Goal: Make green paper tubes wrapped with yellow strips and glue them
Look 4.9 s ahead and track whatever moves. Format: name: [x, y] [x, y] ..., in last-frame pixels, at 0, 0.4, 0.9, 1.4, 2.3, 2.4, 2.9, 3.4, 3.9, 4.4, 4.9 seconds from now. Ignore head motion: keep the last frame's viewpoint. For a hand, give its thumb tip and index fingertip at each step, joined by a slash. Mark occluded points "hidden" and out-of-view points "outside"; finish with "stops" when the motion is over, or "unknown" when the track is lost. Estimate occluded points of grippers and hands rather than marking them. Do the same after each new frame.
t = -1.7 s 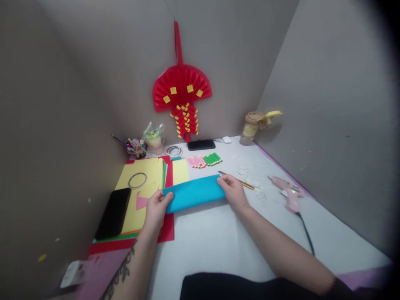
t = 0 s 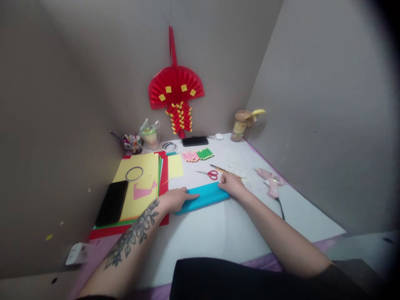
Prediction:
blue paper sheet: [203, 197] [199, 199] [202, 198] [203, 198] [204, 198] [206, 198] [192, 197] [188, 187] [187, 181] stops
small red-handled scissors: [209, 174] [209, 174] [209, 174] [209, 174] [209, 174] [209, 174] [209, 174] [209, 174] [209, 174] [212, 172] [221, 164]
left hand: [181, 204]/[197, 197] [180, 202]/[198, 185] [181, 205]/[199, 188] [184, 205]/[197, 182] [180, 219]/[196, 194] [187, 217]/[199, 196] [197, 209]/[200, 206] [178, 191]/[185, 187] [187, 200]/[193, 196] stops
right hand: [222, 184]/[222, 183] [205, 200]/[204, 197] [199, 225]/[195, 213] [179, 236]/[176, 218] [232, 204]/[230, 195] [233, 199]/[228, 190] [199, 190]/[196, 186] [202, 192]/[195, 190] [205, 193]/[192, 188] [214, 181]/[207, 179] [221, 174]/[216, 171]

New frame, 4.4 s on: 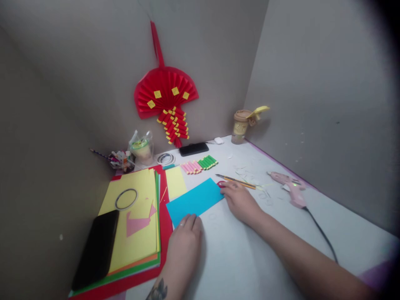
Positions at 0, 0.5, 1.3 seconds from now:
small red-handled scissors: [221, 184] [230, 173] [232, 174]
left hand: [193, 230]/[199, 219] [195, 230]/[199, 218] [194, 235]/[190, 233]
right hand: [226, 196]/[216, 195] [233, 186]/[225, 182] [221, 204]/[218, 203]

